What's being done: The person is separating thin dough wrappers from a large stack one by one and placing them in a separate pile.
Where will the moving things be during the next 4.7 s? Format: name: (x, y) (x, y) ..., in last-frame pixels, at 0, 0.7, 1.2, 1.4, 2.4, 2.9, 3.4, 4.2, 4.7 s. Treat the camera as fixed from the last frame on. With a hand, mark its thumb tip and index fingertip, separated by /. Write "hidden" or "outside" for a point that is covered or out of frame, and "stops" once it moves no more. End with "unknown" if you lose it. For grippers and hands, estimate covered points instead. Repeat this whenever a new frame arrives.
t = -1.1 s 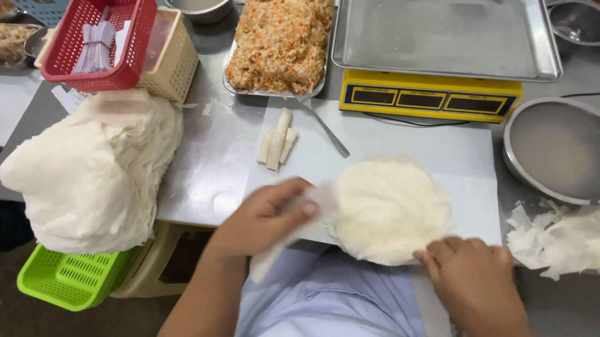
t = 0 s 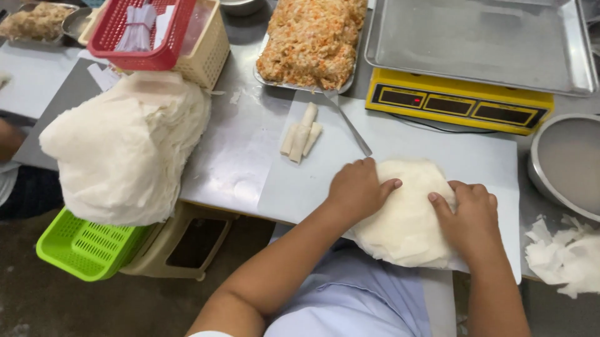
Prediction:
small stack of round wrappers: (408, 213) (315, 205) (235, 179) (232, 177) (228, 173) stops
single thin dough wrapper: hidden hidden hidden hidden (315, 169) (337, 180) (344, 195) (352, 147) (343, 184)
left hand: (399, 183)/(371, 173) (280, 188)/(276, 167) (231, 189)/(229, 177) (268, 198)/(257, 180) (263, 136)/(281, 130) (303, 197)/(323, 192) (307, 184)/(305, 178) (328, 140)/(332, 136) (360, 224)/(364, 199)
right hand: (435, 196)/(449, 186) (362, 192)/(361, 150) (321, 203)/(319, 190) (312, 202)/(311, 193) (331, 170)/(326, 156) (394, 198)/(369, 193) (385, 171)/(386, 157) (389, 138)/(375, 124) (358, 131)/(358, 111)

